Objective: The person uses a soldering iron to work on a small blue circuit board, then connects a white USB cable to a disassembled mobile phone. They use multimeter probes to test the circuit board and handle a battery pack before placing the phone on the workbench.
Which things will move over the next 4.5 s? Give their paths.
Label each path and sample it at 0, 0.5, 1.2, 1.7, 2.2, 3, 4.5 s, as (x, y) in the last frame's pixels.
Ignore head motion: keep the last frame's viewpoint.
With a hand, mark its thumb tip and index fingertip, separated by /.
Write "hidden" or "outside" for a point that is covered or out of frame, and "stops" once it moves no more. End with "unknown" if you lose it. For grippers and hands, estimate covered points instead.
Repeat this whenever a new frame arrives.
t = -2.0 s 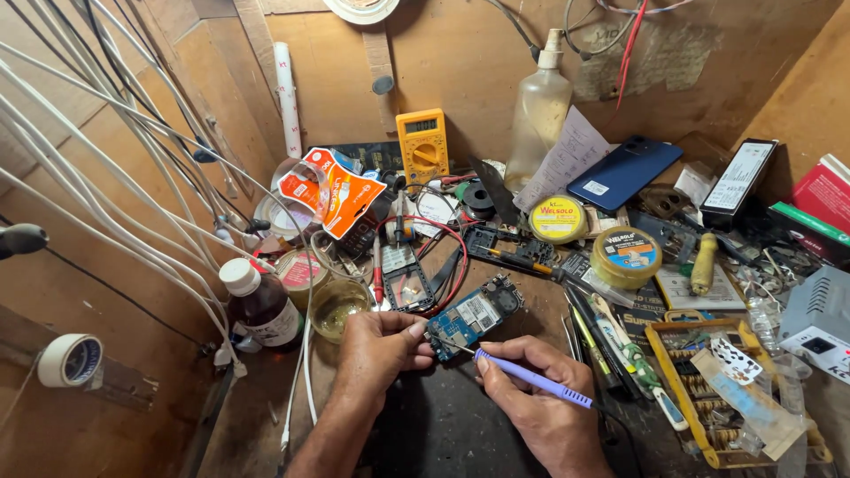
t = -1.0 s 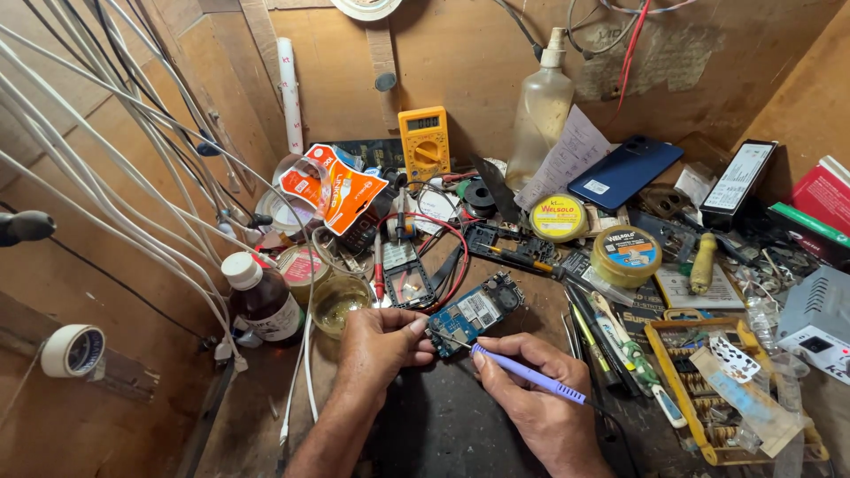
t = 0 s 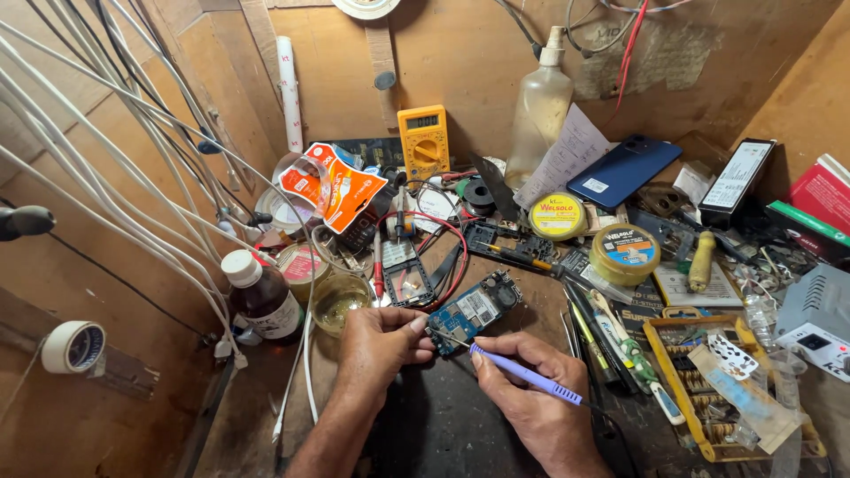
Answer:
purple soldering iron: (513, 368) (514, 368) (522, 370) (516, 369) (514, 367) (516, 368) (527, 332)
blue phone circuit board with screen: (473, 311) (472, 312) (471, 308) (472, 309) (471, 310) (472, 309) (467, 287)
left hand: (425, 318)/(426, 318) (424, 317)/(425, 318) (422, 317)/(425, 316) (422, 317)/(425, 318) (421, 318)/(425, 318) (422, 316)/(425, 316) (424, 297)/(428, 295)
right hand: (476, 364)/(476, 348) (477, 361)/(477, 345) (482, 360)/(484, 346) (477, 360)/(478, 348) (477, 361)/(478, 348) (478, 360)/(480, 347) (491, 323)/(491, 318)

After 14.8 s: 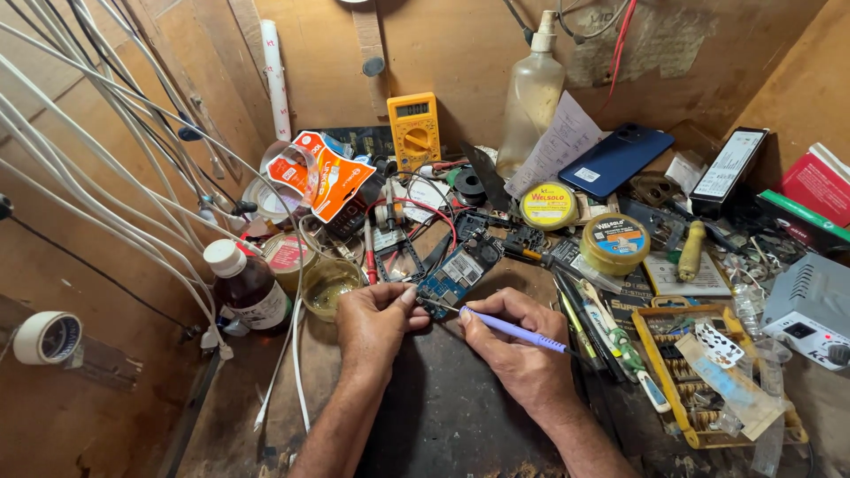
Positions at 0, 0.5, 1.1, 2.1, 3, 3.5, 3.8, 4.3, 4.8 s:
purple soldering iron: (502, 325) (520, 323) (747, 315) outside outside hidden hidden hidden hidden
blue phone circuit board with screen: (456, 275) (455, 273) (461, 284) (461, 284) (461, 284) (461, 284) (461, 284) (461, 284) (480, 270)
thick white USB cable: (297, 366) (297, 366) (297, 366) (297, 366) (297, 366) outside outside (455, 437) (488, 412)
left hand: (412, 287)/(416, 286) (410, 286)/(415, 284) (415, 286)/(415, 286) outside/(841, 315) (412, 277)/(400, 275) (286, 368)/(278, 351) (284, 400)/(280, 372) (436, 325)/(416, 319) (468, 300)/(441, 271)
right hand: (465, 319)/(467, 314) (486, 307)/(487, 300) (664, 278)/(667, 268) outside (588, 305)/(574, 335) (350, 340)/(360, 364) (352, 335)/(346, 367) (513, 277)/(491, 289) (522, 287)/(499, 287)

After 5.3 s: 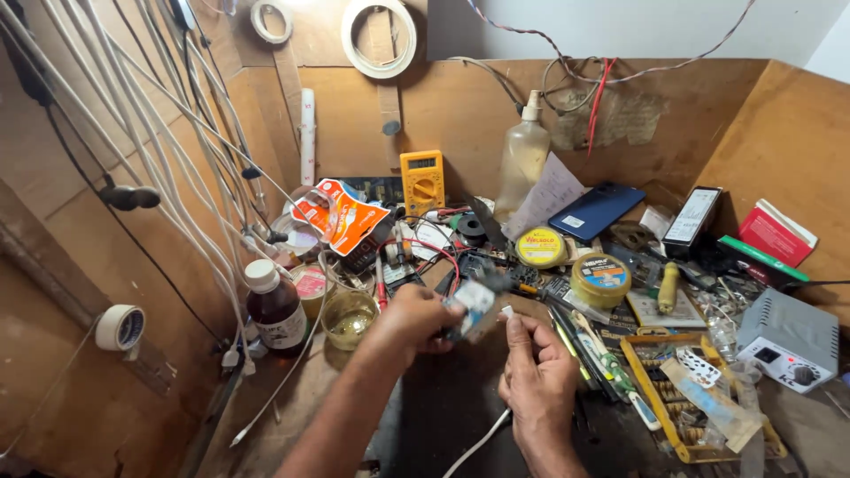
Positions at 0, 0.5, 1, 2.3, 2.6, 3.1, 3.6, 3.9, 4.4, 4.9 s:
blue phone circuit board with screen: (473, 305) (459, 280) (450, 281) (452, 281) (453, 281) (452, 283) (452, 282) (451, 282) (451, 282) (448, 289)
thick white USB cable: (481, 441) (481, 442) (482, 448) (482, 461) stops
left hand: (464, 308)/(459, 313) (461, 297)/(465, 288) (465, 297)/(460, 286) (472, 296)/(463, 299) (471, 295)/(461, 299) (469, 296)/(459, 300) (469, 294)/(456, 300) (469, 295)/(456, 301) (469, 299)/(463, 301) (466, 307)/(461, 307)
right hand: (516, 321)/(501, 322) (500, 323)/(494, 314) (494, 322)/(487, 331) (486, 331)/(487, 323) (485, 332)/(486, 323) (484, 331)/(485, 322) (484, 330)/(484, 324) (484, 330)/(484, 324) (479, 333)/(480, 329) (476, 333)/(475, 330)

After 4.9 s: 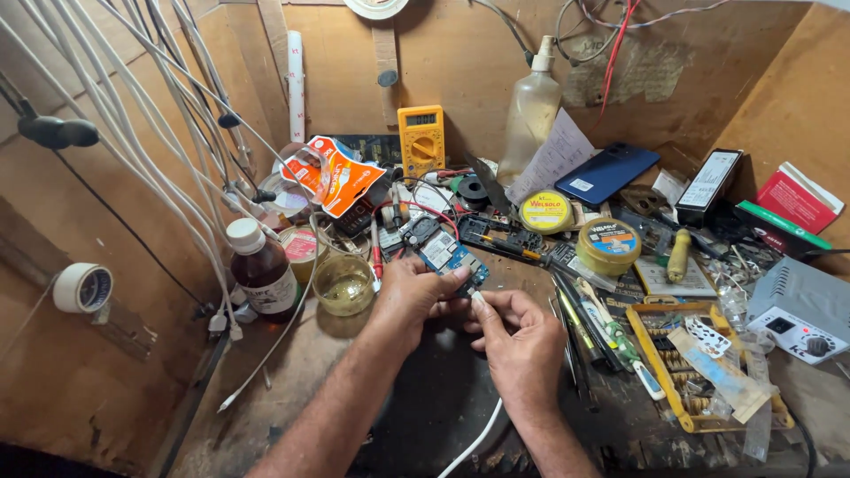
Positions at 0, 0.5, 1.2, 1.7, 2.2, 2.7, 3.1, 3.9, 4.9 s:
blue phone circuit board with screen: (445, 254) (465, 266) (467, 253) (466, 252) (466, 251) (460, 251) (460, 250) (464, 250) (468, 256)
thick white USB cable: (481, 437) (487, 433) (490, 418) stops
left hand: (465, 273)/(460, 272) (465, 256)/(468, 274) (472, 265)/(460, 250) (471, 265)/(453, 249) (470, 265)/(453, 249) (464, 264)/(447, 249) (466, 263)/(452, 247) (468, 266)/(464, 245) (458, 265)/(463, 256)
right hand: (476, 301)/(475, 297) (481, 304)/(484, 309) (500, 295)/(493, 314) (499, 294)/(493, 317) (496, 294)/(491, 316) (494, 294)/(489, 311) (492, 295)/(488, 311) (492, 297)/(486, 315) (499, 294)/(488, 310)

